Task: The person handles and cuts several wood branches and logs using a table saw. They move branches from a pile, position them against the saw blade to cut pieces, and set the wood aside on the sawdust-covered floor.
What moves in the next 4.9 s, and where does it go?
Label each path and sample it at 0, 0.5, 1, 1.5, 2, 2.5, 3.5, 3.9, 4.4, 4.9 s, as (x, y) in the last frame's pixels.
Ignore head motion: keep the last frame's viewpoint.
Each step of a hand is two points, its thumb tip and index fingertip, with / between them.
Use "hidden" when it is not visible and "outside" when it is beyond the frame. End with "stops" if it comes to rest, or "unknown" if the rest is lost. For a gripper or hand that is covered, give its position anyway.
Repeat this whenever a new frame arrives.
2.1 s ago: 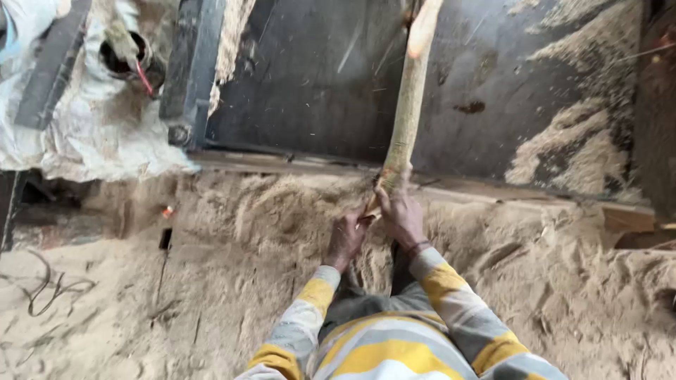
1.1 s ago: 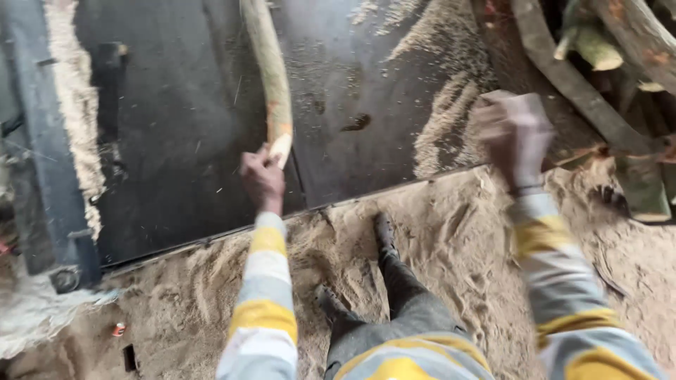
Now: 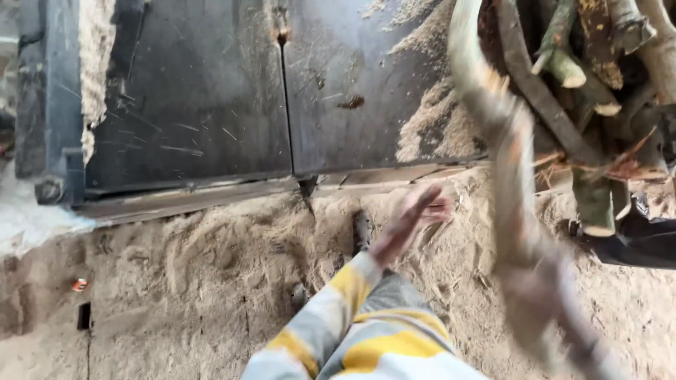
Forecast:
thick curved grey-barked branch: (507, 121) (400, 325) outside (292, 367) (281, 292) (266, 152) (249, 107) (214, 70) (241, 161) (245, 104)
left hand: (435, 196)/(437, 188) (422, 370)/(420, 347) outside (313, 346)/(306, 310) (306, 267)/(307, 257) (314, 182)/(313, 166) (293, 191)/(283, 186) (267, 134)/(275, 142) (304, 243)/(287, 228) (309, 167)/(303, 154)

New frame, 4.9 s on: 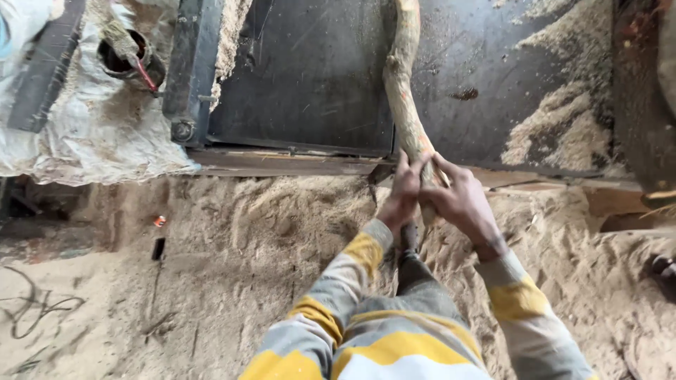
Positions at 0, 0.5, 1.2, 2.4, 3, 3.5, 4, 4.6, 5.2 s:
thick curved grey-barked branch: (398, 79) (409, 23) (428, 39) hidden hidden hidden hidden hidden hidden
forked pale branch with splintered orange end: (668, 58) (668, 58) hidden (603, 116) (424, 258) (388, 336) (390, 333) (423, 161) (379, 222)
left hand: (426, 154)/(415, 143) (413, 77)/(402, 80) (423, 106)/(417, 99) (508, 248)/(506, 235) outside outside outside (425, 335)/(435, 329) outside
right hand: (426, 193)/(441, 159) (422, 95)/(424, 88) (427, 100)/(434, 101) (562, 222)/(557, 213) (366, 307)/(370, 302) (373, 365)/(362, 371) (386, 358)/(383, 373) (420, 215)/(406, 218) (362, 296)/(352, 288)

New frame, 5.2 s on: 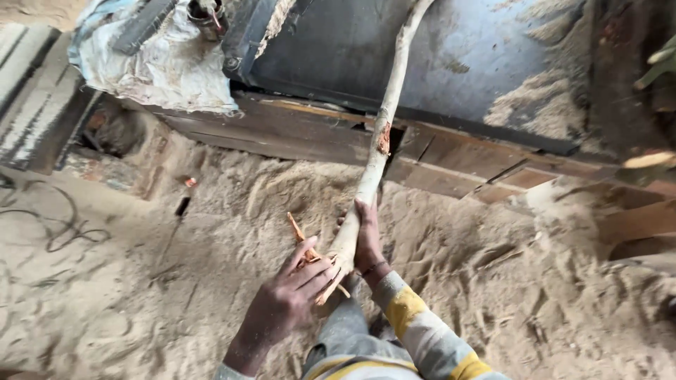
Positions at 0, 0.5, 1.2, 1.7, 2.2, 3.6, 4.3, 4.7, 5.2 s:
forked pale branch with splintered orange end: (384, 127) (394, 82) (422, 31) (428, 15) (403, 50) outside hidden hidden hidden
mottled brown and yellow branch: hidden hidden hidden hidden hidden outside (390, 107) (372, 98) (396, 52)
left hand: (316, 283)/(331, 270) (356, 192)/(357, 163) (391, 111)/(403, 85) (421, 52)/(424, 35) (393, 106)/(378, 86) (428, 163)/(412, 160) (306, 276)/(306, 238) (347, 221)/(344, 198) (381, 147)/(363, 121)
right hand: (358, 199)/(351, 201) (377, 137)/(368, 140) (413, 72)/(417, 68) (427, 46)/(420, 52) (407, 97)/(397, 96) (672, 40)/outside (350, 211)/(343, 220) (353, 183)/(380, 170) (378, 127)/(394, 121)

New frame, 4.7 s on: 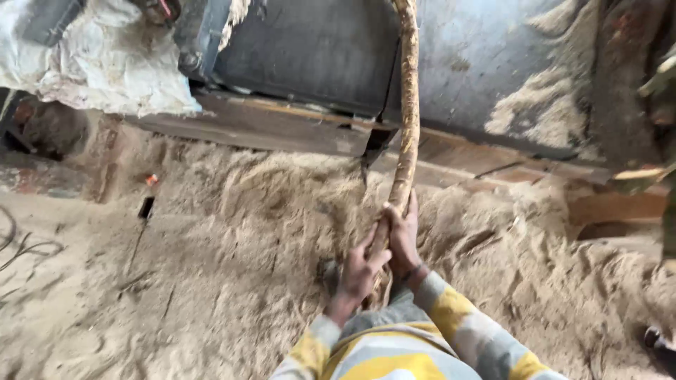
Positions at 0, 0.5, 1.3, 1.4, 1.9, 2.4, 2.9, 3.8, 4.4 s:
mottled brown and yellow branch: (409, 121) (426, 62) (412, 52) (413, 36) (433, 7) (440, 4) outside hidden hidden
long slender pale branch with ringed bark: hidden hidden hidden hidden hidden outside outside (394, 194) (362, 166)
left hand: (386, 252)/(375, 223) (422, 177)/(394, 142) (427, 176)/(397, 143) (426, 152)/(397, 121) (435, 73)/(422, 68) (422, 74)/(400, 63) (373, 158)/(367, 156) (366, 335)/(352, 292) (361, 320)/(334, 271)
right hand: (384, 207)/(407, 187) (400, 137)/(411, 125) (400, 143)/(415, 122) (401, 124)/(410, 101) (522, 112)/(506, 119) outside (650, 47)/(650, 53) (349, 351)/(341, 354) (327, 319)/(320, 313)

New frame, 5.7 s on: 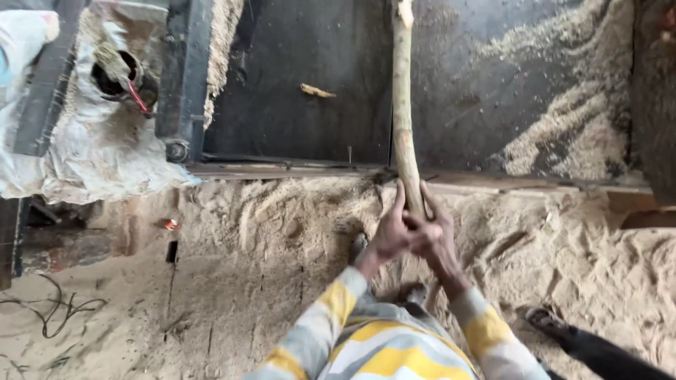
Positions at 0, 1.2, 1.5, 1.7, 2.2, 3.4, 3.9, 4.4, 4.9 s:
long slender pale branch with ringed bark: (402, 106) outside outside hidden hidden hidden hidden hidden hidden
thick cream-colored forked branch: hidden hidden outside outside (394, 229) (370, 121) (372, 69) (364, 199) (365, 147)
left hand: (438, 231)/(396, 180) (465, 81)/(464, 80) (480, 160)/(459, 142) (491, 178)/(474, 153) outside/(367, 349) (360, 259)/(365, 249) (383, 197)/(367, 175) (377, 374)/(365, 338) (349, 295)/(338, 267)

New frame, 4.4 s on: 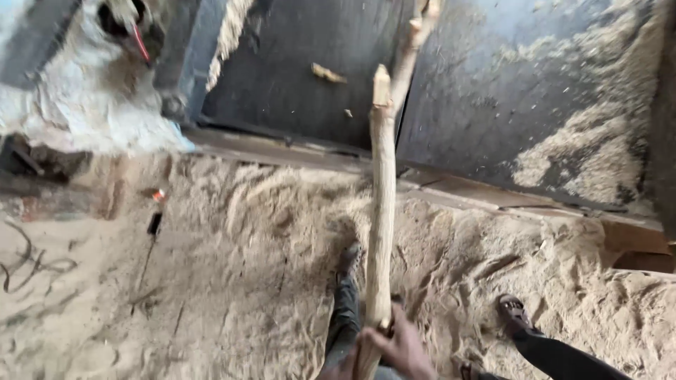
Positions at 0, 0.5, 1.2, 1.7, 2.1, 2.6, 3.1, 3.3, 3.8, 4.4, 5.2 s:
thick cream-colored forked branch: (383, 174) (393, 118) (416, 28) outside outside hidden hidden hidden hidden hidden hidden
thin curved green branch with knobbed end: hidden hidden hidden outside outside (636, 167) (352, 202) (347, 191) (372, 135) (407, 64) outside
left hand: (370, 355)/(362, 317) (354, 271)/(347, 239) (386, 149)/(378, 117) (405, 94)/(387, 86) (338, 242)/(326, 233) (467, 342)/(461, 270) (367, 372)/(328, 302) (356, 367)/(326, 301) (369, 283)/(337, 238) (407, 166)/(375, 127) (312, 146)/(292, 137)
right hand: (369, 328)/(384, 296) (371, 213)/(397, 190) (472, 163)/(481, 157) outside outside (552, 273)/(514, 254) (349, 313)/(348, 294) (342, 286)/(326, 286) (356, 232)/(347, 223) (393, 144)/(386, 123) outside

